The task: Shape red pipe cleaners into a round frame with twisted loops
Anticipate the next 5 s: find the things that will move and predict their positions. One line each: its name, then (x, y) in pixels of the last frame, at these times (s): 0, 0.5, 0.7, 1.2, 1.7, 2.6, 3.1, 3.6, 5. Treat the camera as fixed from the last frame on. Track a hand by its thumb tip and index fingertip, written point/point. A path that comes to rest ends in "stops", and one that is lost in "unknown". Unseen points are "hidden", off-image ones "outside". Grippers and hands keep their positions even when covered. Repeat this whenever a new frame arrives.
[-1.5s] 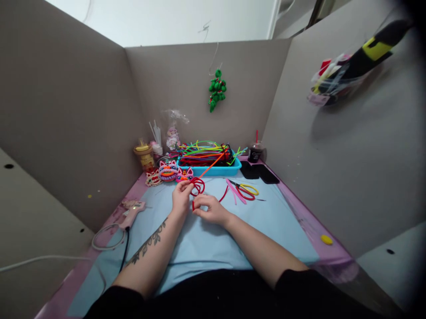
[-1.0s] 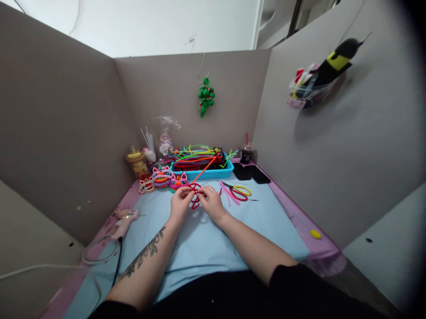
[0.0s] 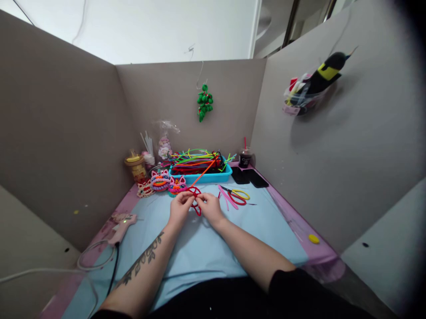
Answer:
left hand: (194, 197)/(192, 195) (194, 198)/(192, 195) (190, 195)/(187, 193) (184, 194)/(182, 192) (191, 196)/(188, 193) (194, 197)/(190, 196) (195, 197)/(191, 196) (194, 197)/(189, 196) (192, 196)/(189, 189)
right hand: (197, 199)/(195, 199) (199, 196)/(196, 199) (198, 195)/(194, 194) (206, 190)/(199, 195) (199, 197)/(195, 194) (198, 195)/(199, 193) (200, 193)/(200, 196) (199, 195)/(198, 196) (197, 198)/(194, 198)

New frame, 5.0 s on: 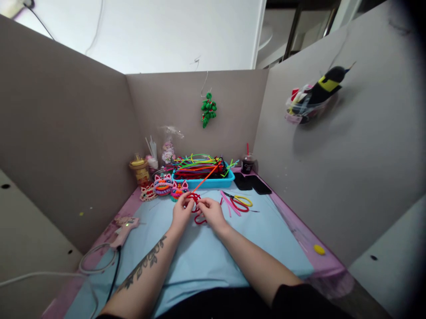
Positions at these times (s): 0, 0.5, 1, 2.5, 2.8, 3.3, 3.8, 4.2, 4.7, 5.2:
red pipe cleaner wheel frame: (194, 202) (197, 192) (198, 201) (195, 199) (195, 202) (198, 205) (195, 209) (198, 198) (195, 199) (196, 202)
left hand: (194, 201)/(192, 193) (195, 203)/(195, 195) (197, 203)/(194, 198) (194, 202)/(188, 197) (196, 206)/(193, 197) (199, 211)/(199, 201) (195, 206)/(194, 195) (197, 204)/(197, 201) (201, 208)/(196, 203) (200, 209)/(194, 204)

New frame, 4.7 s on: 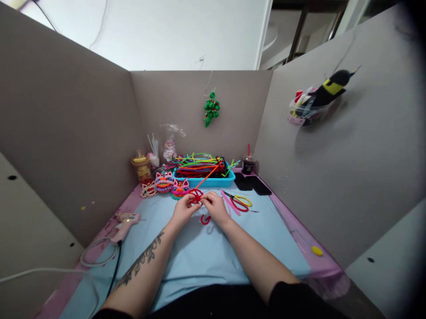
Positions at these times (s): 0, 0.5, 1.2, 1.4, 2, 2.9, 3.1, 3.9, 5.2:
red pipe cleaner wheel frame: (196, 197) (197, 200) (196, 200) (196, 200) (196, 200) (196, 200) (196, 199) (184, 193) (193, 200)
left hand: (202, 206)/(196, 201) (200, 207)/(195, 202) (197, 200)/(193, 205) (195, 200)/(194, 204) (198, 201)/(195, 206) (196, 199)/(196, 204) (199, 202)/(196, 206) (186, 193)/(184, 200) (191, 196)/(190, 201)

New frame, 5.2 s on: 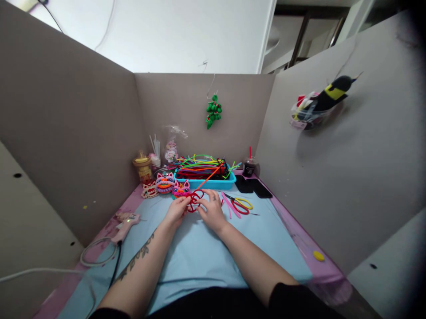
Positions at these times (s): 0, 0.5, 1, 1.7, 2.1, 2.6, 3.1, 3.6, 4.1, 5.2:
left hand: (192, 197)/(190, 202) (195, 198)/(193, 204) (192, 198)/(189, 203) (196, 201)/(195, 204) (197, 202)/(196, 205) (198, 202)/(196, 207) (198, 202)/(196, 207) (199, 204)/(195, 205) (200, 206)/(197, 207) (199, 202)/(197, 207)
right hand: (199, 206)/(197, 203) (198, 207)/(196, 208) (189, 225)/(189, 225) (203, 203)/(200, 202) (201, 204)/(200, 205) (202, 203)/(199, 202) (199, 204)/(197, 202) (200, 204)/(199, 205) (198, 206)/(201, 210) (202, 202)/(201, 203)

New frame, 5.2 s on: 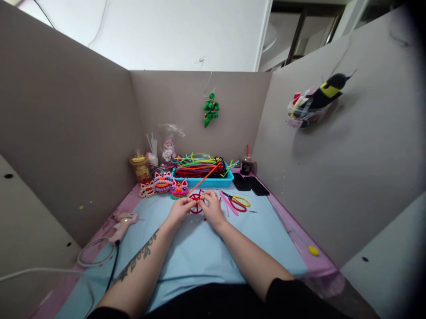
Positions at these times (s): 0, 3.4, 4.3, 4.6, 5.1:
red pipe cleaner wheel frame: (196, 203) (191, 196) (195, 197) (197, 193) (193, 194)
left hand: (197, 201)/(195, 206) (191, 195)/(190, 198) (194, 200)/(193, 198) (196, 199)/(190, 193) (194, 196)/(192, 191)
right hand: (200, 200)/(199, 201) (241, 182)/(215, 183) (199, 197)/(200, 201) (204, 194)/(203, 196) (197, 198)/(198, 201)

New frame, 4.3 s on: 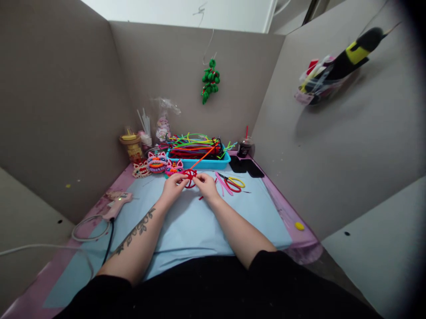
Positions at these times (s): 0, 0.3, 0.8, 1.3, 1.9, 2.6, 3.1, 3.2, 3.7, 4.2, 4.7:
left hand: (188, 181)/(188, 179) (190, 179)/(184, 174) (188, 177)/(187, 172) (187, 177)/(184, 176) (188, 177)/(183, 176) (188, 177)/(182, 178) (189, 179)/(184, 178) (188, 178)/(183, 178) (190, 180)/(185, 179) (193, 181)/(187, 180) (196, 185)/(190, 183)

